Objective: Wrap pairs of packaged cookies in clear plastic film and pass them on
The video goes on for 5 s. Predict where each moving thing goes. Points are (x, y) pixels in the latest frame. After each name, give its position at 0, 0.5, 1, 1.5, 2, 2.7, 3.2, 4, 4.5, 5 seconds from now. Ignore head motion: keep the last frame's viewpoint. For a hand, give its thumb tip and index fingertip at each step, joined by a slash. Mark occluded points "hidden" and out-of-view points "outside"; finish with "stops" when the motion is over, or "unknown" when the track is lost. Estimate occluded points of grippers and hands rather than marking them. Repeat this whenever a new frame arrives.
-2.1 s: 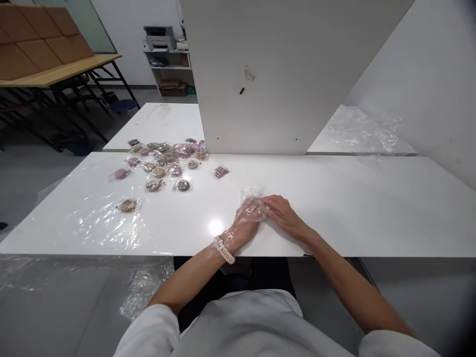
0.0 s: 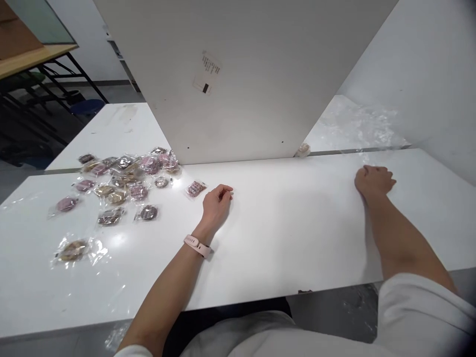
square purple packaged cookie: (196, 188) (196, 188) (196, 188) (196, 188) (196, 188) (157, 198) (137, 205) (245, 251) (247, 262) (240, 264)
dark round packaged cookie: (148, 212) (148, 212) (148, 212) (148, 212) (148, 212) (139, 212) (132, 211) (245, 256) (247, 267) (240, 268)
clear plastic film sheet: (364, 149) (355, 238) (319, 243) (290, 240) (239, 257) (208, 255) (209, 250) (232, 280) (232, 280) (236, 284)
left hand: (228, 194)/(233, 193) (250, 213)/(254, 206) (227, 292)/(233, 264) (205, 235)/(207, 225) (165, 237)/(165, 225) (161, 210)/(165, 191) (140, 213)/(140, 196) (250, 265)/(249, 239) (259, 297)/(250, 247) (181, 305)/(186, 305)
right hand: (363, 167)/(362, 168) outside/(246, 320) (396, 233)/(396, 221) (344, 201)/(342, 197) (310, 208)/(301, 186) (236, 277)/(219, 260) (228, 215)/(219, 206) (249, 240)/(249, 208) (379, 303)/(392, 282) (273, 293)/(262, 290)

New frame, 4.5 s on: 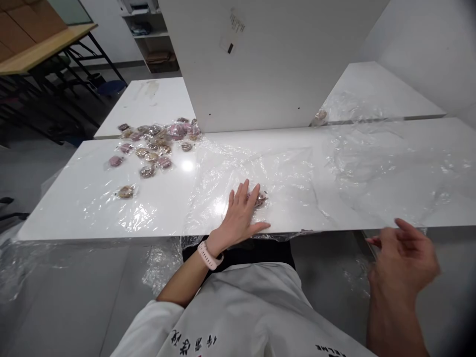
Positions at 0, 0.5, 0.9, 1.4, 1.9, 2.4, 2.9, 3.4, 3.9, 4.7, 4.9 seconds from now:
square purple packaged cookie: (260, 198) (253, 199) (253, 192) (253, 192) (250, 194) (247, 178) (246, 178) (260, 162) (265, 168) (344, 94) hidden
dark round packaged cookie: (260, 201) (254, 202) (253, 194) (253, 194) (251, 196) (247, 181) (246, 179) (260, 163) (265, 169) (344, 94) hidden
clear plastic film sheet: (253, 188) (253, 192) (251, 188) (252, 184) (249, 188) (247, 178) (246, 176) (261, 161) (266, 167) (346, 95) hidden
left hand: (267, 226)/(263, 187) (209, 221)/(212, 223) (262, 212)/(269, 201) (243, 193)/(245, 191) (237, 201)/(244, 191) (232, 171)/(233, 169) (232, 181)/(235, 169) (257, 155)/(258, 158) (266, 165)/(261, 161) (257, 174)/(262, 166) (255, 174)/(262, 167)
right hand: (366, 224)/(381, 212) (279, 216)/(271, 218) (256, 182)/(257, 183) (266, 195)/(260, 196) (259, 205)/(254, 190) (255, 171)/(254, 167) (251, 184)/(247, 174) (259, 171)/(260, 168) (281, 156)/(258, 161) (365, 78)/(359, 70) (313, 102)/(318, 107)

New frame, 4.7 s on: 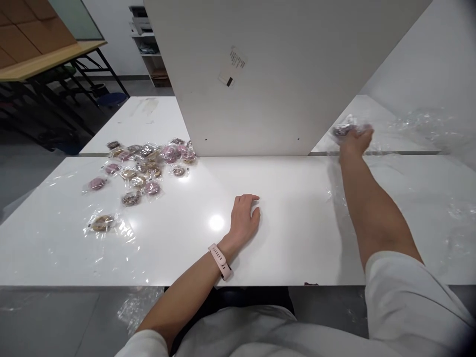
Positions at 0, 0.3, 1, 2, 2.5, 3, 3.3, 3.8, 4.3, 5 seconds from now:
clear plastic film sheet: (420, 203) (420, 203) (307, 242) (282, 238) (253, 226) (256, 221) (256, 221) (256, 221) (274, 216) (249, 218)
golden packaged cookie: (103, 224) (103, 224) (103, 224) (103, 224) (103, 224) (134, 203) (126, 201) (265, 226) (265, 227) (256, 239)
brown packaged cookie: (131, 198) (131, 198) (131, 198) (131, 198) (136, 199) (141, 200) (128, 201) (293, 246) (293, 245) (268, 246)
left hand: (254, 210)/(260, 201) (252, 209)/(260, 202) (251, 208)/(247, 196) (213, 276)/(199, 289) (166, 211)/(144, 190) (153, 204)/(144, 199) (145, 203)/(131, 196) (293, 261)/(295, 232) (290, 299)/(301, 253) (280, 293)/(276, 270)
right hand: (367, 120)/(359, 109) (313, 135)/(318, 138) (270, 267)/(263, 237) (346, 253)/(365, 265) (264, 199)/(264, 186) (265, 194)/(265, 182) (265, 194)/(265, 181) (286, 194)/(282, 178) (378, 305)/(338, 287) (237, 230)/(245, 231)

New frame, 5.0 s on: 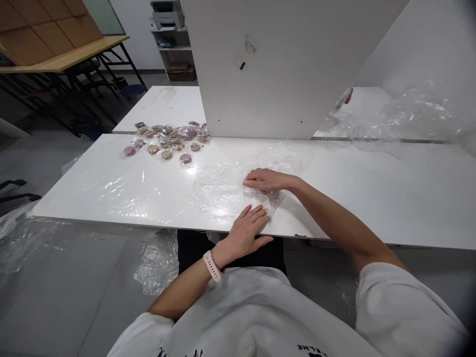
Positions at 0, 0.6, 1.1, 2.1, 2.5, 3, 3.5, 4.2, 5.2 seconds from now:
clear plastic film sheet: (253, 188) (272, 189) (273, 190) (271, 195) (273, 199) (275, 198) (291, 203) (258, 198) (249, 190)
golden packaged cookie: (257, 193) (278, 204) (275, 203) (265, 201) (265, 200) (269, 199) (272, 200) (257, 200) (249, 187)
brown packaged cookie: (266, 199) (281, 212) (275, 205) (265, 203) (264, 202) (269, 201) (271, 202) (257, 201) (249, 188)
left hand: (273, 236)/(271, 220) (268, 217)/(272, 210) (259, 198)/(253, 213) (253, 185)/(247, 175) (236, 186)/(225, 174) (240, 199)/(236, 186) (274, 214)/(281, 197) (264, 212)/(265, 214) (247, 178)/(248, 176)
right hand: (242, 184)/(248, 191) (297, 233)/(282, 208) (288, 193)/(288, 201) (275, 194)/(274, 186) (267, 210)/(261, 193) (268, 209)/(266, 191) (314, 231)/(312, 227) (257, 229)/(256, 191) (245, 213)/(245, 178)

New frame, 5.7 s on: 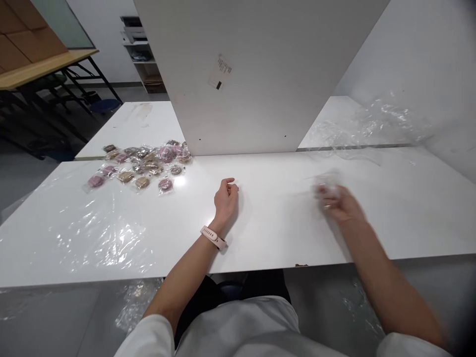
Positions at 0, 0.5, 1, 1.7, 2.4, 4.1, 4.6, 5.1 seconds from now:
clear plastic film sheet: (326, 192) (333, 116) hidden hidden hidden hidden hidden hidden
golden packaged cookie: (326, 192) (333, 116) hidden hidden hidden hidden hidden hidden
brown packaged cookie: (326, 193) (333, 117) hidden hidden hidden hidden hidden hidden
clear plastic film sheet: hidden (371, 124) (354, 145) (244, 236) (244, 238) (257, 225) (262, 217) (262, 217)
round pink packaged cookie: (165, 184) (165, 184) (165, 184) (165, 184) (165, 184) (165, 184) (177, 185) (187, 186)
small purple-brown packaged cookie: (176, 170) (176, 170) (176, 170) (176, 170) (176, 170) (176, 170) (176, 170) (171, 177)
left hand: (233, 186)/(234, 181) (235, 187)/(238, 183) (234, 188)/(239, 185) (211, 194)/(208, 181) (212, 199)/(204, 184) (180, 189)/(186, 191) (171, 185)/(164, 177) (192, 184)/(189, 174)
right hand: (332, 176)/(319, 184) (313, 126)/(318, 113) (317, 169)/(318, 164) (302, 209)/(294, 199) (268, 209)/(272, 203) unknown

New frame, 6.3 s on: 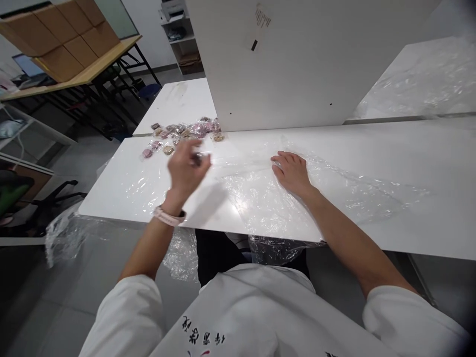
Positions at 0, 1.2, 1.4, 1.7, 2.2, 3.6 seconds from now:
clear plastic film sheet: (290, 193) (293, 186) (294, 186) (292, 185) (291, 186) (287, 182)
round pink packaged cookie: (198, 159) (269, 205) (270, 203) (269, 200) (267, 194) (262, 181)
small purple-brown packaged cookie: (199, 159) (287, 208) (286, 208) (285, 205) (289, 197) (267, 181)
left hand: (209, 160)/(206, 152) (257, 197)/(256, 195) (261, 199)/(269, 191) (266, 216)/(275, 198) (260, 193)/(262, 193) (248, 172)/(248, 167)
right hand: (277, 166)/(271, 161) (288, 199)/(290, 204) (285, 188)/(287, 175) (287, 222)/(280, 204) (296, 193)/(292, 198) (274, 188)/(269, 178)

